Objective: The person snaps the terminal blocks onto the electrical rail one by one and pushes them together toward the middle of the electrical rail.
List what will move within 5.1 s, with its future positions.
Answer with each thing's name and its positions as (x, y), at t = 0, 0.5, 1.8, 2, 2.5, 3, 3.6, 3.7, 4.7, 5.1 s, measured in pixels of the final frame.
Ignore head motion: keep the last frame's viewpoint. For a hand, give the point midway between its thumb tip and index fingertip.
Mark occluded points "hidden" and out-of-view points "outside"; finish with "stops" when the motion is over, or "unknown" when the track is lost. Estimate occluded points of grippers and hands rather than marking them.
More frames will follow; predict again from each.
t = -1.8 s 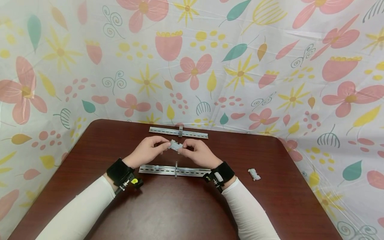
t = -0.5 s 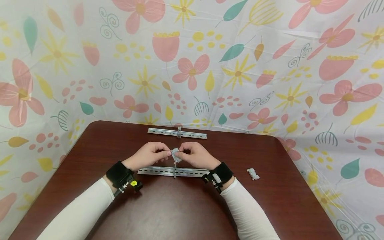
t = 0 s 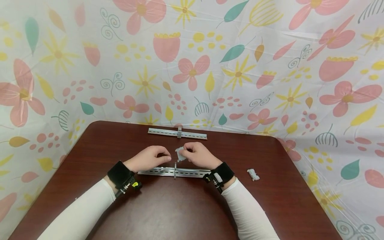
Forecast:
grey terminal block: (181, 154) (183, 162) (181, 169) (181, 170) (181, 171) hidden hidden hidden (182, 171) (182, 171)
left hand: (176, 159) (174, 172) stops
right hand: (190, 155) (192, 159) (189, 167) (189, 168) (188, 171) (188, 173) (189, 174) (189, 174) (208, 158) (230, 158)

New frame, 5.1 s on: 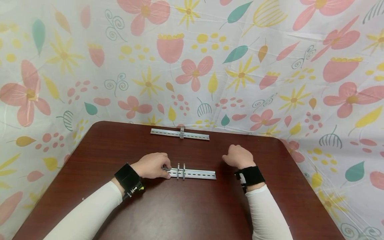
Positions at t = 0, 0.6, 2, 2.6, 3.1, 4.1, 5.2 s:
grey terminal block: (256, 175) (256, 175) (255, 176) (242, 159) (228, 151) (204, 148) (178, 154)
left hand: (176, 175) (176, 175) (176, 175) (176, 175) (176, 175) (176, 174) (178, 154)
right hand: (233, 159) (252, 169) (261, 174) (249, 160) (234, 151) (210, 149) (184, 154)

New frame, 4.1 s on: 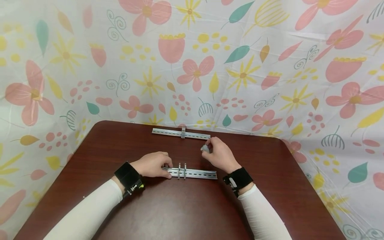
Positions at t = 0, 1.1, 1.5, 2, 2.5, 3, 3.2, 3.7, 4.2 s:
grey terminal block: (205, 149) (179, 154) (178, 156) (179, 156) (180, 161) (181, 164) (181, 164) (186, 157) (193, 158)
left hand: (177, 174) (179, 154) (181, 156) (181, 156) (183, 159) (184, 160) (184, 161) (183, 161) (180, 172)
right hand: (211, 149) (185, 154) (183, 157) (183, 157) (187, 160) (189, 165) (190, 166) (197, 158) (202, 156)

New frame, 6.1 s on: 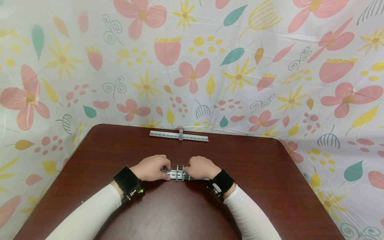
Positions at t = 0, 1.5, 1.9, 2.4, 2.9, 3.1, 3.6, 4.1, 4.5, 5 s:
grey terminal block: (189, 173) (188, 175) (188, 175) (189, 174) (188, 173) (189, 173) (184, 173) (182, 173) stops
right hand: (195, 172) (195, 175) (195, 176) (194, 174) (198, 173) (200, 175) (194, 176) (190, 176) stops

